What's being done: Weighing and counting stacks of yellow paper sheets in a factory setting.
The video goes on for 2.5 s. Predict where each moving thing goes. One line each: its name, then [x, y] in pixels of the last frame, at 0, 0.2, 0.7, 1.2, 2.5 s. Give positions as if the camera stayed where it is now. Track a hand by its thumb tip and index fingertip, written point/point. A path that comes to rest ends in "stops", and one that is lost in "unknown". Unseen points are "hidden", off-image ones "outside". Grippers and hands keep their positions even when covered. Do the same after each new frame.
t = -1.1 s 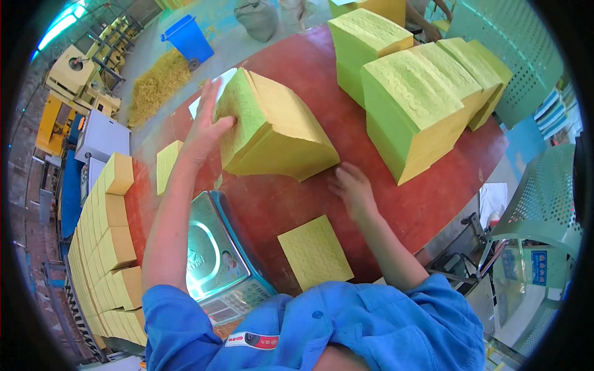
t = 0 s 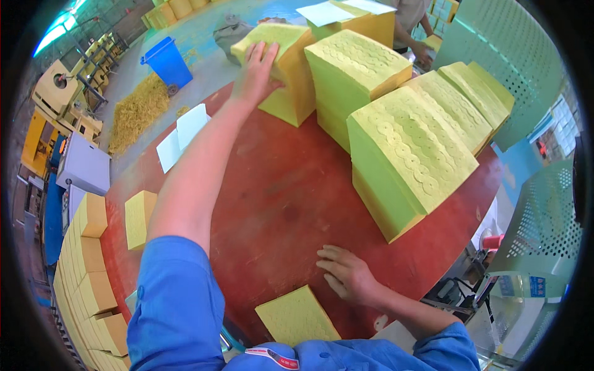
tall stack of yellow paper sheets: [282, 74] [296, 68] [290, 69] [284, 63] [284, 63]
left hand: [281, 83]/[277, 44] [296, 64]/[302, 29] [271, 66]/[276, 33] [247, 64]/[255, 85] [123, 362]/[126, 355]
right hand: [326, 276]/[321, 262] [325, 278]/[321, 266] [328, 278]/[322, 266] [327, 278]/[323, 267] [336, 253]/[327, 249]

